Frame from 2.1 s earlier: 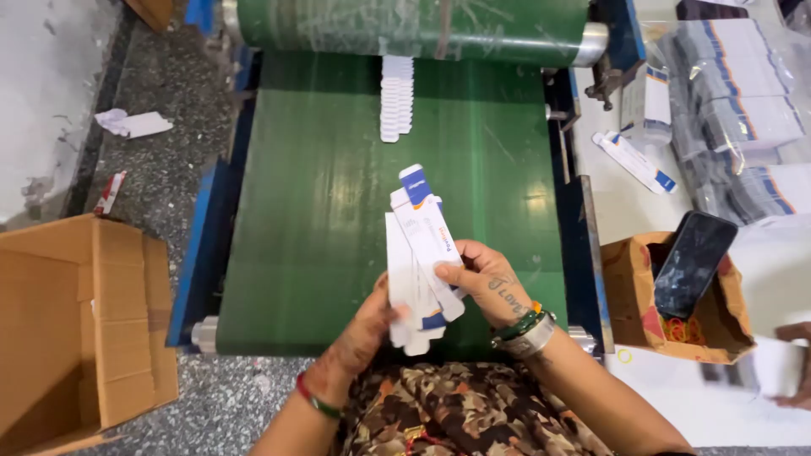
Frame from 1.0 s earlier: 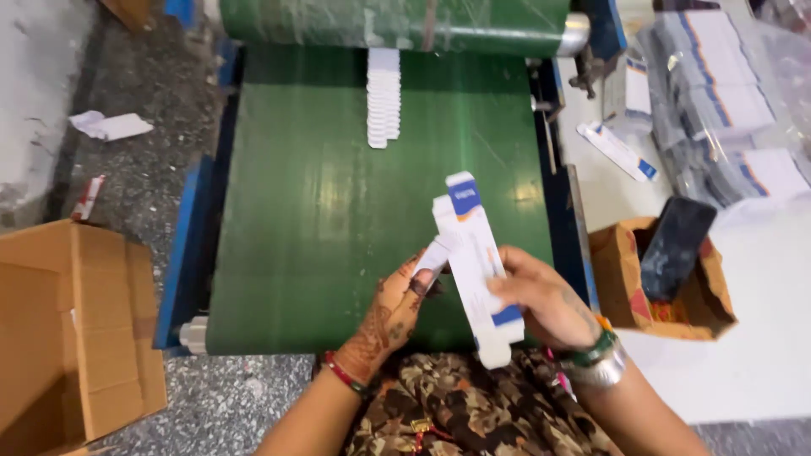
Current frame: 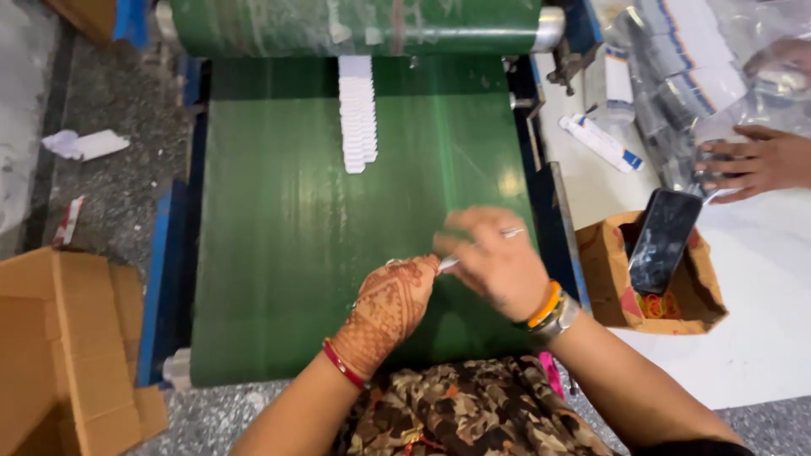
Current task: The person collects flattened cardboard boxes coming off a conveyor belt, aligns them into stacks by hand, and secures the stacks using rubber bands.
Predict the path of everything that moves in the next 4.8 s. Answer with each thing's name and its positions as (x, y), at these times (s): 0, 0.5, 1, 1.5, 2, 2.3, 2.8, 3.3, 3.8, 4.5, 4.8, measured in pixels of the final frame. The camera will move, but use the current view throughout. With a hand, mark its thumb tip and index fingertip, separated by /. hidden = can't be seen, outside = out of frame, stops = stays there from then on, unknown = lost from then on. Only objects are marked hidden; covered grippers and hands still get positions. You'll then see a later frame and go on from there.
small bunch of flat white-and-blue cartons: (450, 261) (378, 253) (375, 264) (407, 251) (399, 244) (415, 262) (416, 238) hidden hidden hidden hidden
single flat white-and-blue carton: (601, 142) (597, 139) (606, 158) (424, 254) hidden hidden hidden hidden hidden hidden hidden
stack of flat white-and-blue cartons: (357, 113) (357, 113) (357, 113) (357, 113) (357, 113) (357, 113) (357, 113) (361, 135) (361, 124) (361, 130) (361, 133)
left hand: (422, 278)/(427, 273) (380, 256)/(383, 245) (379, 266)/(380, 255) (402, 249)/(416, 240) (405, 247)/(419, 247) (402, 251)/(404, 235) (340, 189)/(348, 187) (361, 148)/(363, 137) (354, 142)/(347, 117) (361, 148)/(346, 123) (362, 151)/(346, 126)
right hand: (452, 269)/(444, 240) (597, 150)/(616, 137) (594, 166)/(610, 168) (436, 274)/(442, 256) (413, 283)/(406, 251) (416, 276)/(419, 261) (427, 245)/(430, 206) (389, 147)/(366, 152) (365, 140)/(384, 120) (371, 148)/(383, 129) (372, 153)/(382, 131)

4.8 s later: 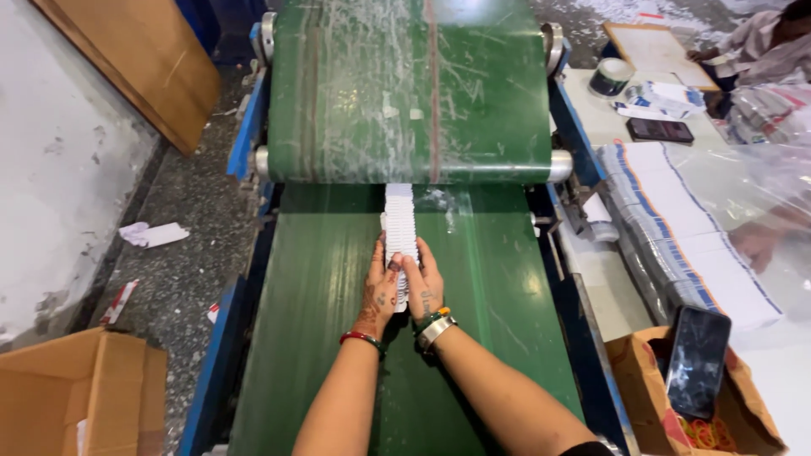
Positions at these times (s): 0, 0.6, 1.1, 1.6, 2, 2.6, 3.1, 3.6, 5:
stack of flat white-and-blue cartons: (400, 243) (400, 248) (400, 248) (401, 250) (402, 249) (405, 242) (404, 243) (402, 245) (428, 266)
left hand: (398, 256)/(384, 234) (399, 265)/(385, 242) (399, 267)/(383, 244) (401, 271)/(384, 247) (402, 272)/(388, 249) (409, 249)/(386, 228) (409, 253)/(386, 231) (407, 256)/(383, 233) (429, 273)/(402, 239)
right hand: (408, 258)/(416, 239) (408, 267)/(415, 247) (409, 269)/(416, 249) (410, 272)/(417, 252) (413, 272)/(413, 253) (418, 244)/(419, 230) (416, 248)/(419, 232) (414, 253)/(416, 237) (427, 254)/(425, 239)

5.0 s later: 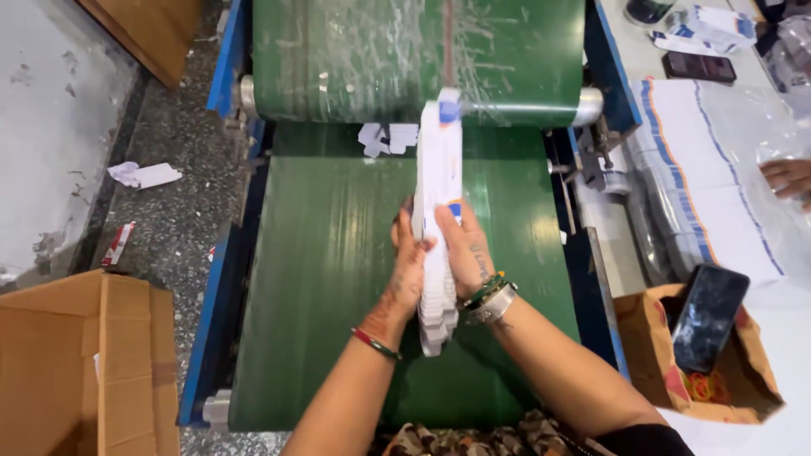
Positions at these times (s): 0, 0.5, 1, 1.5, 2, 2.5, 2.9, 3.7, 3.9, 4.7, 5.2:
stack of flat white-and-blue cartons: (438, 222) (455, 269) (441, 274) (421, 288) (397, 340) (400, 334) (400, 335) (481, 352) (472, 333) (425, 297) (426, 305)
red rubber band: hidden hidden hidden hidden hidden hidden hidden (530, 304) (525, 324) (426, 287) (418, 285)
left hand: (439, 230)/(410, 191) (468, 299)/(432, 230) (441, 299)/(425, 223) (419, 303)/(412, 254) (393, 351)/(388, 304) (374, 350)/(384, 314) (374, 373)/(387, 347) (467, 399)/(438, 317) (463, 377)/(422, 300) (440, 287)/(402, 259) (434, 286)/(416, 264)
right hand: (438, 210)/(435, 191) (428, 313)/(457, 237) (485, 242)/(499, 206) (685, 334)/(683, 323) (689, 372)/(681, 365) (709, 358)/(694, 347) (660, 326)/(670, 322) (575, 317)/(560, 283) (560, 362)/(529, 283) (491, 426)/(456, 366) (506, 411)/(465, 360)

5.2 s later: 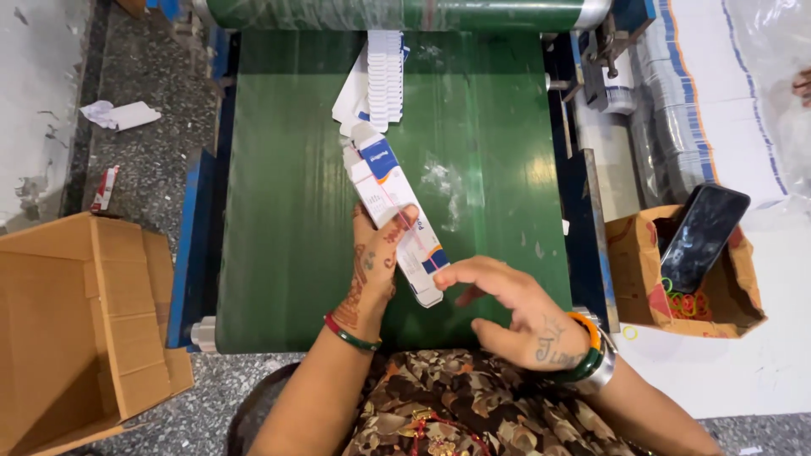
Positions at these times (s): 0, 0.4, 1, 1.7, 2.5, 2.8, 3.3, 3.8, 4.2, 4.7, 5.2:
stack of flat white-and-blue cartons: (393, 213) (406, 234) (403, 250) (775, 365) (792, 372) (792, 372) hidden hidden hidden hidden hidden
red rubber band: (395, 210) (434, 225) hidden hidden hidden hidden hidden hidden hidden hidden hidden
small bunch of flat white-and-blue cartons: (351, 91) (351, 91) (351, 91) (355, 147) (420, 314) (449, 301) (432, 290) (429, 266) (460, 248) (406, 194) hidden
stack of flat white-and-blue cartons: (385, 79) (385, 79) (385, 79) (385, 79) (385, 79) (385, 79) (385, 79) (385, 79) (385, 79) (384, 105) (377, 83)
left hand: (411, 210)/(394, 190) (430, 273)/(404, 191) (352, 199)/(325, 170) (350, 172)/(343, 174) (394, 280)/(434, 273) (426, 278)/(431, 256) (397, 264)/(445, 272) (433, 250)/(444, 264) (373, 241)/(382, 231) (373, 143)/(382, 153) (378, 119)/(383, 106)
right hand: (481, 327)/(440, 278) (488, 254)/(491, 183) (442, 274)/(408, 210) (732, 361)/(757, 349) (447, 289)/(445, 278) (492, 304)/(486, 292) (468, 280)/(440, 266) (440, 286)/(449, 277) (480, 252)/(470, 221) (420, 202)/(424, 173) (420, 117)/(400, 110)

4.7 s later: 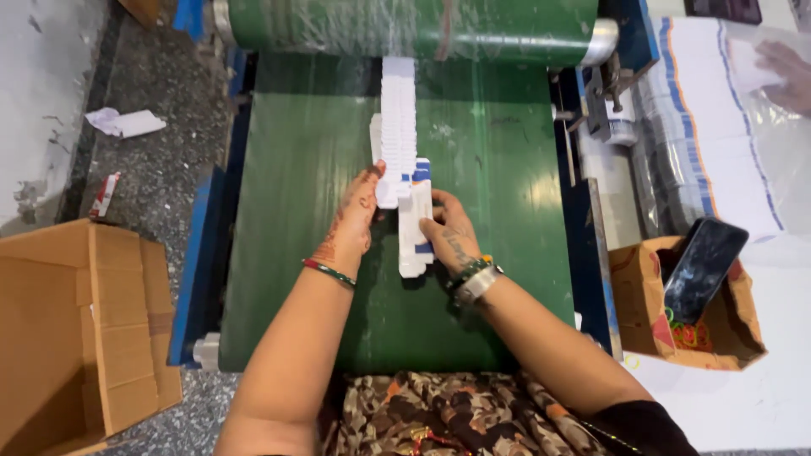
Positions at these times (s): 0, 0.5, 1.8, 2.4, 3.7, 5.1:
stack of flat white-and-blue cartons: (397, 136) (393, 121) (394, 117) (392, 115) (392, 116) (386, 134)
left hand: (380, 165)/(389, 175) (387, 143)/(391, 130) (390, 137)/(373, 108) (391, 136)/(374, 109) (395, 130)/(373, 106) (393, 146)/(370, 117)
right hand: (425, 224)/(429, 195) (428, 143)/(408, 135) (399, 139)/(412, 120) (400, 140)/(411, 119) (403, 132)/(411, 113) (401, 147)/(408, 128)

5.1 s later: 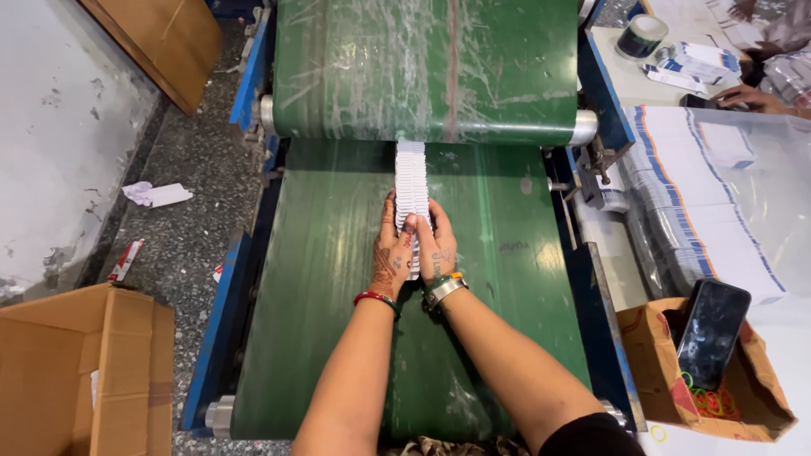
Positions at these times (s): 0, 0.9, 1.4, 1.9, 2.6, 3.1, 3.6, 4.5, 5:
stack of flat white-and-blue cartons: (411, 206) (413, 215) (418, 204) (421, 214) (431, 336) (454, 291) (425, 277) (442, 286) (392, 324)
left hand: (413, 215)/(391, 191) (415, 225)/(395, 201) (400, 162)/(411, 165) (405, 156)/(400, 169) (430, 326)/(420, 293) (463, 326)/(429, 253) (431, 312)/(415, 241) (445, 323)/(416, 264) (378, 362)/(397, 329)
right hand: (419, 216)/(425, 200) (436, 221)/(427, 208) (433, 155)/(410, 165) (425, 150)/(417, 157) (436, 344)/(438, 301) (463, 305)/(437, 292) (493, 251)/(493, 222) (676, 381)/(680, 365) (697, 374)/(700, 374)

